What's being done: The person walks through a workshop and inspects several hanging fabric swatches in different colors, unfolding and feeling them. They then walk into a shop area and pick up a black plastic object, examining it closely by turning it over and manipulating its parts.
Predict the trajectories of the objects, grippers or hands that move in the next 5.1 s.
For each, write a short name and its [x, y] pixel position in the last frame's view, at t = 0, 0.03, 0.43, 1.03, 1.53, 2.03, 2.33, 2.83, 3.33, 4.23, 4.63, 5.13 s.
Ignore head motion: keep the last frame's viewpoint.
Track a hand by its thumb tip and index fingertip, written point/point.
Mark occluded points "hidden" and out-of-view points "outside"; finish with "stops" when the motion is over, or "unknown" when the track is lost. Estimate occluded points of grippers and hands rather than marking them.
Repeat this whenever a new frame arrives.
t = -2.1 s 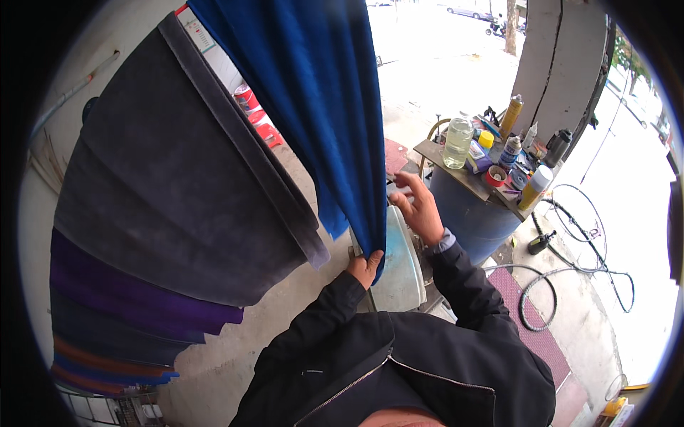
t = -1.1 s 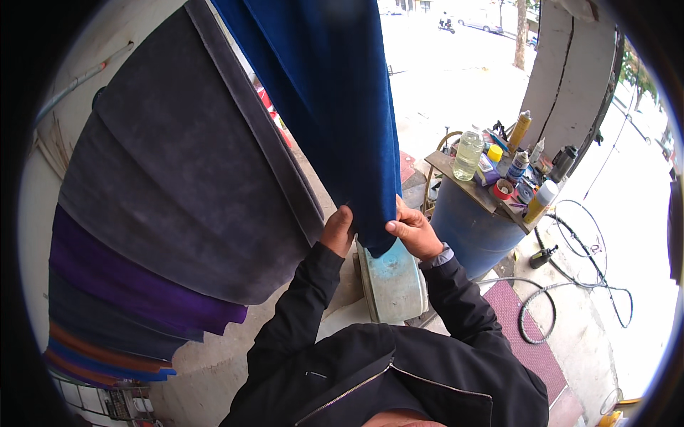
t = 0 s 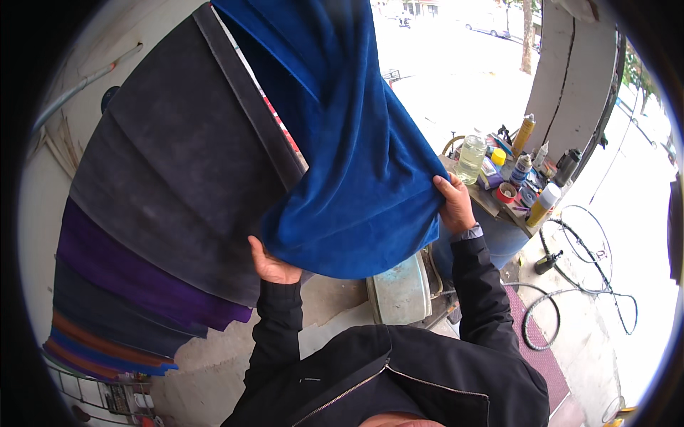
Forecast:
blue cloth towel: [342, 139] [344, 139] [338, 123] [339, 130] [340, 127] [337, 122] [334, 115] [334, 117] [345, 126] [334, 133] [342, 124] [351, 139]
left hand: [248, 237]/[279, 213] [247, 236]/[278, 213] [334, 248]/[347, 236] [332, 241]/[336, 225] [355, 243]/[350, 234] [383, 258]/[373, 253] [399, 258]/[388, 254] [350, 206]/[340, 195] [362, 200]/[374, 194] [327, 207]/[366, 196] [369, 284]/[381, 257] [345, 265]/[346, 250]
right hand: [435, 179]/[429, 174] [436, 178]/[431, 173] [429, 205]/[425, 220] [415, 199]/[405, 192] [427, 195]/[431, 194] [410, 206]/[413, 200] [392, 210]/[385, 194] [390, 221]/[384, 214] [423, 197]/[421, 188] [395, 177]/[384, 173] [393, 205]/[376, 203] [431, 187]/[434, 180]

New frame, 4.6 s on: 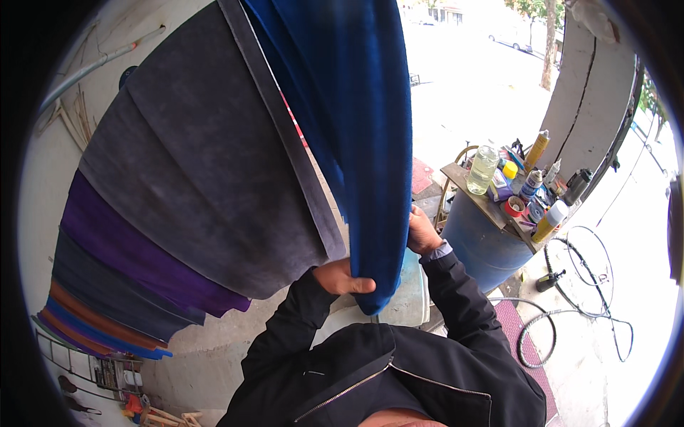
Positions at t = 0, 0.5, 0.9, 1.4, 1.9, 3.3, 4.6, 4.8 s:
blue cloth towel: [358, 123] [365, 138] [345, 124] [341, 101] [365, 101] [383, 85] [374, 120] [372, 121]
left hand: [370, 283]/[385, 258] [348, 262]/[350, 248] [375, 256]/[368, 242] [362, 183]/[367, 173] [314, 16]/[315, 23] [365, 193]/[354, 177] [350, 271]/[363, 254] [395, 288]/[399, 278]
right hand: [401, 207]/[384, 204] [440, 194]/[444, 187] [408, 211]/[416, 196] [384, 231]/[380, 210] [426, 253]/[418, 245] [464, 241]/[449, 224] [445, 254]/[439, 256] [409, 268]/[411, 258]

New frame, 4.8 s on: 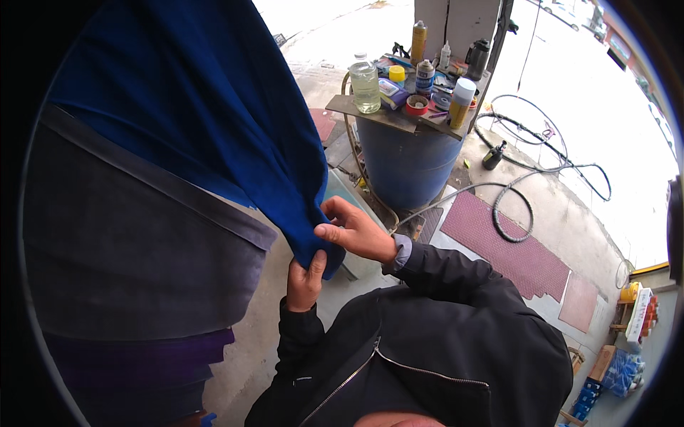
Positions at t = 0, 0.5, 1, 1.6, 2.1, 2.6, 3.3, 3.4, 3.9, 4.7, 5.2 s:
blue cloth towel: [208, 112] [229, 121] [211, 129] [210, 121] [206, 126] [202, 129] [212, 129] [217, 123] [203, 117] [211, 122] [247, 150]
left hand: [321, 252]/[323, 238] [359, 265]/[351, 267] [360, 269]/[352, 273] [332, 225]/[335, 223] [322, 237]/[313, 225] [283, 253]/[292, 233] [246, 273]/[252, 249] [236, 274]/[241, 252] [268, 255]/[273, 235] [291, 255]/[292, 238] [265, 255]/[273, 253]
right hand: [319, 227]/[321, 214] [325, 235]/[326, 218] [337, 241]/[337, 230] [349, 235]/[346, 231] [330, 228]/[322, 216] [327, 216]/[314, 189] [337, 199]/[325, 194] [345, 189]/[334, 182] [339, 225]/[318, 209] [331, 239]/[311, 224] [348, 188]/[342, 182]

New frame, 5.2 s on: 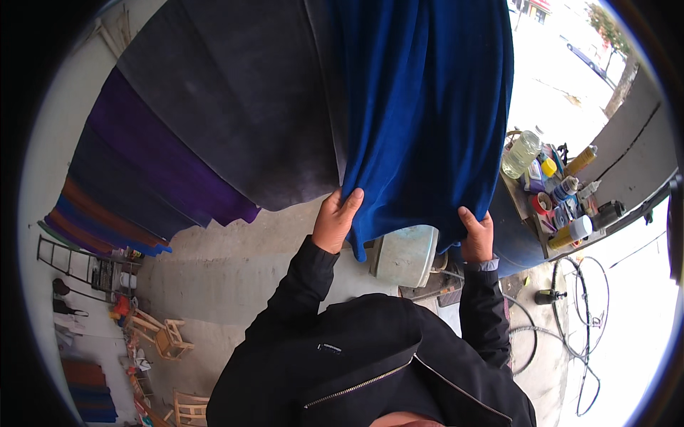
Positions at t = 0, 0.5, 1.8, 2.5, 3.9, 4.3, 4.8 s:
blue cloth towel: [422, 112] [407, 91] [398, 90] [406, 75] [434, 98] stops
left hand: [359, 191]/[363, 196] [392, 225]/[397, 215] [387, 222]/[389, 208] [409, 236]/[412, 227] [506, 241]/[505, 241] [553, 293]/[549, 296] [553, 292]/[548, 296]
right hand: [457, 209]/[456, 201] [418, 225]/[414, 208] [418, 210]/[414, 203] [405, 220]/[408, 199] [484, 286]/[480, 283] [562, 295]/[560, 293] [580, 248]/[581, 246]

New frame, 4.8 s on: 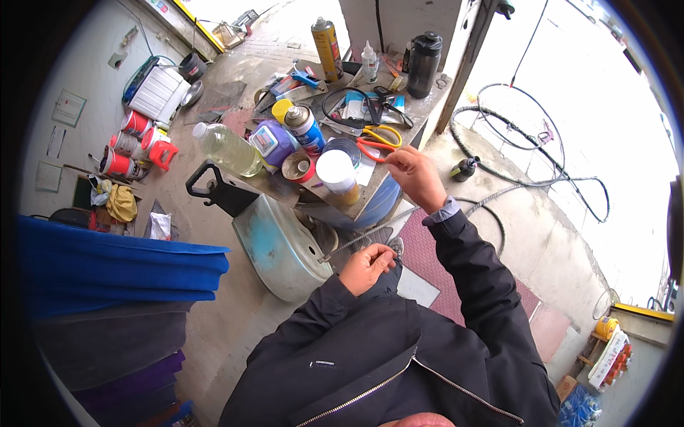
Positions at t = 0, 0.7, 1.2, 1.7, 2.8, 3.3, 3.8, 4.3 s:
left hand: [390, 253]/[394, 255] [402, 214]/[406, 218] [401, 210]/[405, 213] [409, 199]/[413, 203] [403, 202]/[407, 203] [440, 198]/[439, 194] [559, 254]/[557, 256] [614, 284]/[608, 289]
right hand: [390, 166]/[389, 161] [360, 130]/[358, 125] [396, 109]/[394, 105] [399, 104]/[398, 100] [392, 98]/[391, 94] [441, 172]/[445, 160] [579, 254]/[583, 255] [625, 289]/[624, 284]

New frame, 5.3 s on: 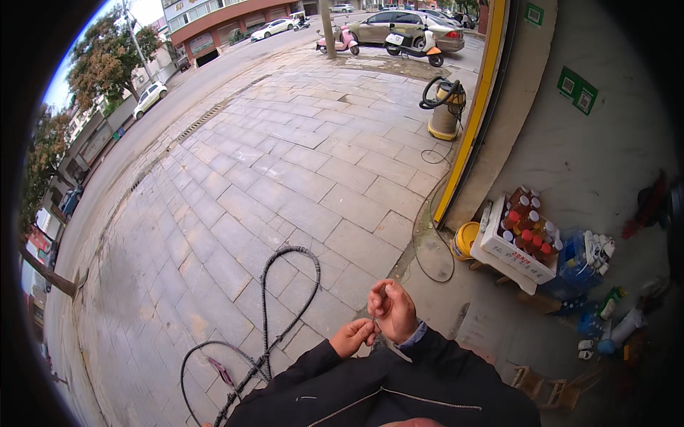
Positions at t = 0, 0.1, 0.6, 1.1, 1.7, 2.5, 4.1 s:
small metal nail clipper: [374, 318] [377, 279] [381, 140] [379, 98] [393, 68] [427, 52] [528, 80]
left hand: [371, 326]/[379, 332] [374, 289]/[383, 295] [368, 149]/[374, 153] [372, 93]/[374, 96] [390, 64]/[390, 67] [427, 50]/[428, 52] [527, 80]/[525, 81]
right hand: [390, 288]/[378, 290] [391, 243]/[380, 247] [388, 129]/[389, 130] [384, 101]/[384, 102] [406, 78]/[405, 81] [426, 52]/[423, 54] [529, 78]/[530, 79]

